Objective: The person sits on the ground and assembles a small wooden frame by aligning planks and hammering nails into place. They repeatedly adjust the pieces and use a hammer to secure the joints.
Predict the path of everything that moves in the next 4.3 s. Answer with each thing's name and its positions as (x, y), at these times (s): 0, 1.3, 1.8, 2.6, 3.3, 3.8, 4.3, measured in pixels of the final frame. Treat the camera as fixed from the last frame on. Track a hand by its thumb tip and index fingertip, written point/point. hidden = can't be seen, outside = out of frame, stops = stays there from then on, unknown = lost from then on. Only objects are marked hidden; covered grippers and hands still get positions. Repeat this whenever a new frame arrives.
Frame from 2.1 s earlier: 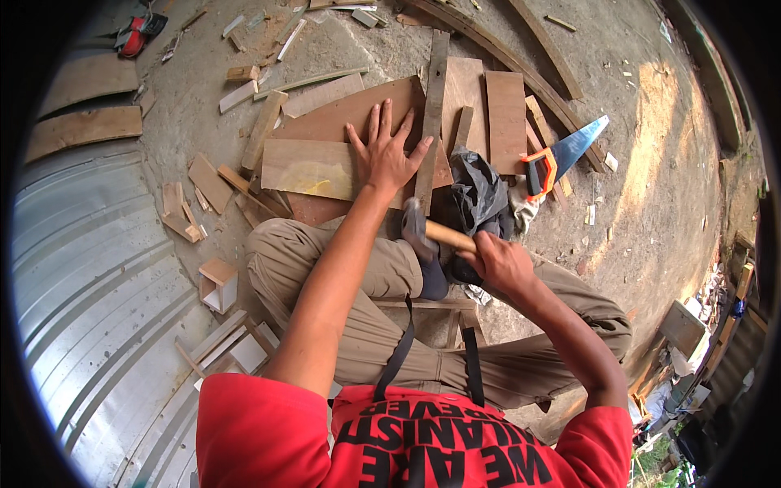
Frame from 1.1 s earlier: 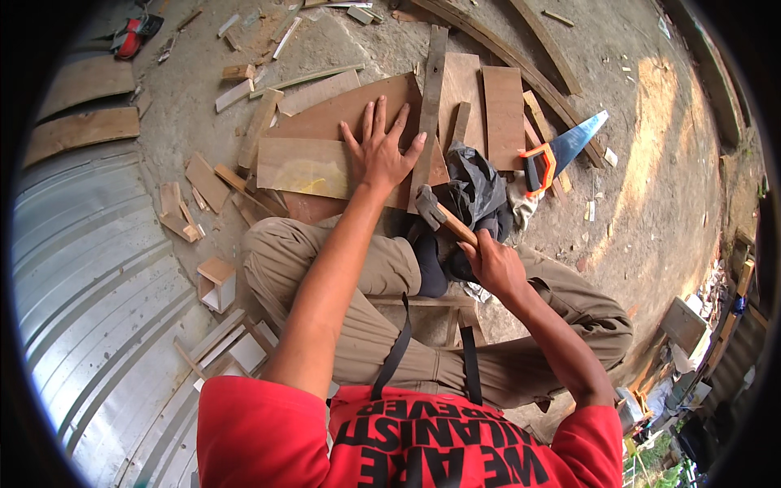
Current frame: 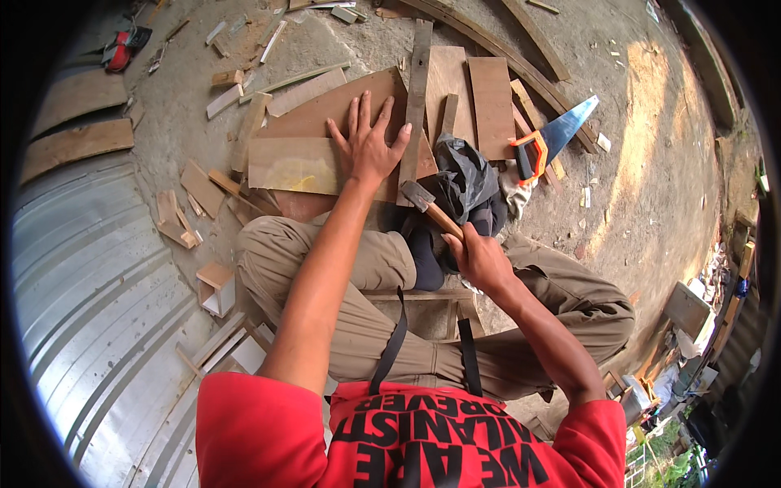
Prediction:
claw hammer with wooden handle: (439, 217) (517, 163) (522, 145) (443, 162) (435, 170) (415, 155) (410, 160)
plywood panel nailed to a wooden batten: (322, 166) (318, 126) (320, 152) (328, 143) (321, 166) (316, 171) (322, 168)
left hand: (411, 128)/(391, 99) (372, 128)/(383, 88) (313, 95)/(325, 81) (328, 81)/(310, 103) (367, 112)/(353, 130) (371, 112)/(358, 129) (370, 107)/(359, 126)
right hand: (448, 243)/(466, 239) (477, 182)/(482, 204) (450, 191)/(481, 195) (392, 237)/(428, 222) (429, 198)/(441, 205) (413, 191)/(426, 191) (411, 193)/(426, 201)

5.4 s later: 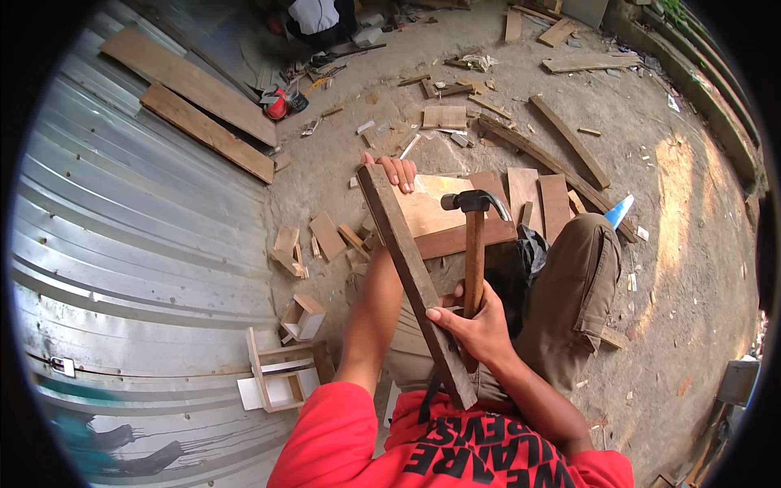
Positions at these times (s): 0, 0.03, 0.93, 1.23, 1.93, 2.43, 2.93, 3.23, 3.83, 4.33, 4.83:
claw hammer with wooden handle: (475, 250) (475, 250) (517, 237) (518, 229) (502, 207) (501, 217) (499, 223) (518, 164) (501, 203) stops
plywood panel nailed to a wooden batten: (427, 207) (427, 207) (539, 232) (512, 229) (503, 229) (506, 231) (512, 232) (505, 226) stops
left hand: (361, 157)/(394, 184) (362, 157)/(395, 184) (481, 223)/(486, 215) (455, 208)/(453, 207) (453, 209)/(448, 209) (452, 216)/(448, 210) (454, 217)/(449, 211) (454, 215)/(450, 208) stops
right hand: (429, 312)/(457, 292) (430, 313)/(458, 293) (505, 259)/(511, 266) (511, 248)/(508, 263) (504, 221)/(501, 232) (508, 231)/(512, 241) (506, 238)/(513, 246) (509, 194)/(514, 204) (506, 221)/(514, 224) stops

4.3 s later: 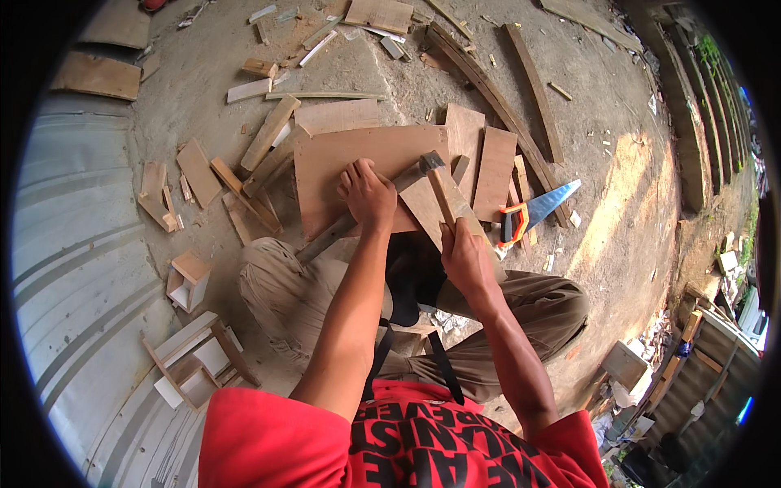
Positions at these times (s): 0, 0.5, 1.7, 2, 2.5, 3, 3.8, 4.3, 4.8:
claw hammer with wooden handle: (441, 195) (443, 195) (613, 325) (548, 297) (525, 291) (502, 281) (536, 253) (521, 265) (524, 278)
plywood panel nailed to a wooden batten: (437, 212) (438, 213) (308, 86) (382, 211) (419, 252) (347, 162) (378, 183) stops
black plastic bag: (478, 280) (478, 280) (478, 280) (478, 280) (478, 280) (478, 280) (478, 280) (478, 280) (464, 237)
left hand: (374, 174)/(370, 164) (377, 172)/(372, 162) (358, 145)/(362, 153) (434, 246)/(451, 246) (402, 254)/(417, 232) (395, 177)/(375, 158) (419, 187)/(408, 177) (427, 214)/(414, 171) (431, 218)/(419, 175)
right hand: (445, 226)/(456, 229) (449, 223)/(460, 225) (577, 284)/(565, 284) (507, 252)/(496, 256) (474, 251)/(475, 257) (472, 246)/(465, 254) (521, 254)/(520, 256) (500, 254)/(516, 253) (453, 238)/(456, 234)

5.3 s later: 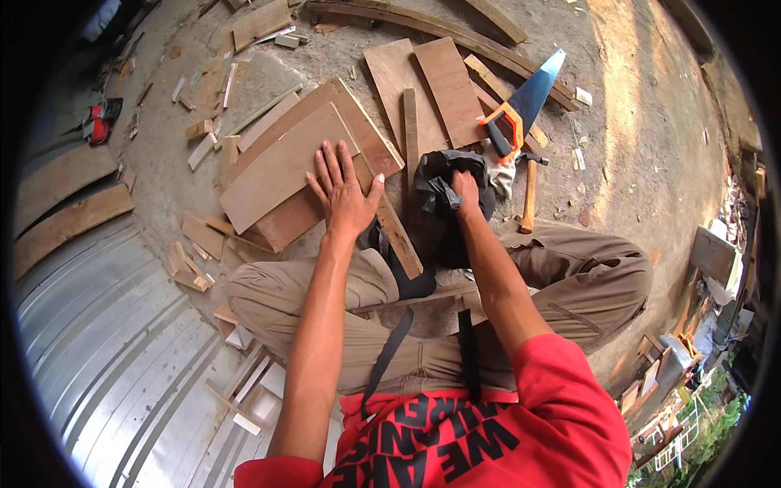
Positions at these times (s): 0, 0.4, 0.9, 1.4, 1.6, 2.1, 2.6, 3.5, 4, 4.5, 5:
claw hammer with wooden handle: (530, 193) (530, 193) (530, 193) (530, 193) (530, 193) (530, 193) (530, 193) (557, 143) (473, 195) (461, 180) (455, 182)
small metal nail: hidden hidden (454, 136) (424, 170) (386, 174) (424, 180) (425, 197) (335, 165) (341, 139) (346, 137) (350, 141)
left hand: (380, 179)/(338, 144) (382, 178)/(339, 143) (382, 166)/(367, 146) (417, 164)/(420, 163) (383, 171)/(384, 168) (423, 182)/(433, 184) (411, 202)/(412, 188) (334, 164)/(335, 161) (338, 135)/(337, 131) (345, 135)/(345, 131) (350, 140)/(346, 136)
right hand: (453, 178)/(454, 179) (457, 174)/(456, 172) (459, 134)/(456, 138) (462, 145)/(458, 148) (464, 153)/(465, 159) (439, 164)/(435, 161) (476, 146)/(485, 134) (535, 139)/(527, 152) (467, 221)/(463, 232) (456, 206)/(455, 220) (446, 210)/(455, 225)

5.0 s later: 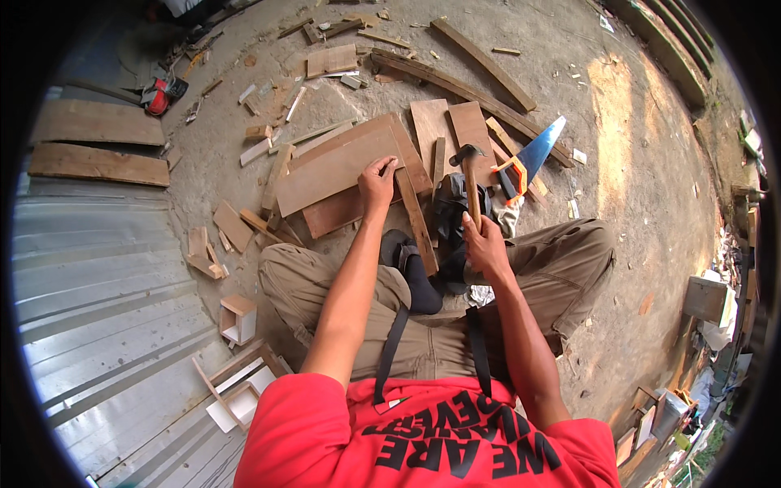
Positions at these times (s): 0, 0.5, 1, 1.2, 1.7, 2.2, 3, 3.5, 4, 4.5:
claw hammer with wooden handle: (472, 190) (416, 185) (408, 180) (412, 181) (417, 186) (415, 187) (406, 183) (421, 181) (403, 178) (402, 185)
left hand: (395, 160)/(392, 157) (399, 162)/(395, 159) (401, 162)/(396, 160) (400, 162)/(396, 160) (398, 166)/(393, 157) (399, 162)/(396, 159) (401, 164)/(397, 160) (402, 169)/(395, 150) (381, 150)/(358, 134) (383, 149)/(360, 134)
right hand: (464, 213)/(468, 230) (430, 218)/(439, 219) (428, 216)/(437, 215) (430, 217)/(438, 216) (433, 218)/(440, 215) (429, 218)/(437, 217) (427, 221)/(433, 217) (434, 217)/(442, 215) (423, 215)/(430, 211) (426, 220)/(433, 220)

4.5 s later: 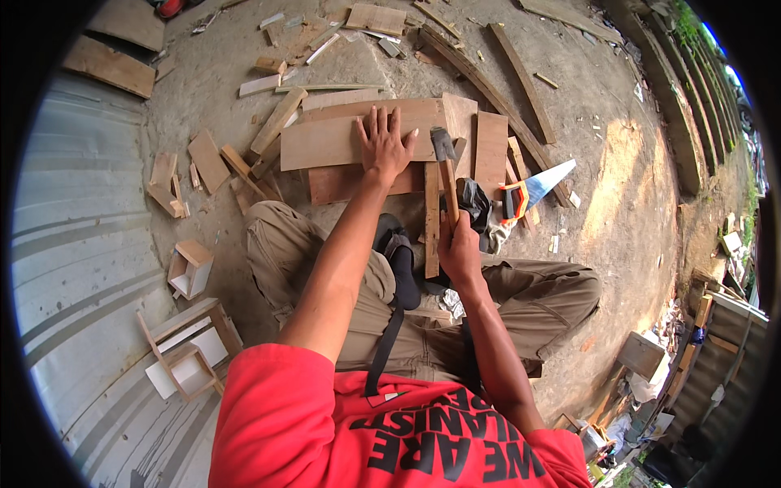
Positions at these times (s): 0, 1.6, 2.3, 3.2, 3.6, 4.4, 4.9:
claw hammer with wooden handle: (449, 185) (461, 177) (469, 186) (449, 199) (460, 198) (444, 196) (466, 193)
right hand: (446, 222)/(452, 224) (445, 221)/(452, 223) (451, 216)/(458, 217) (436, 236)/(444, 239) (454, 231)/(459, 238) (444, 226)/(447, 230) (455, 223)/(457, 224)

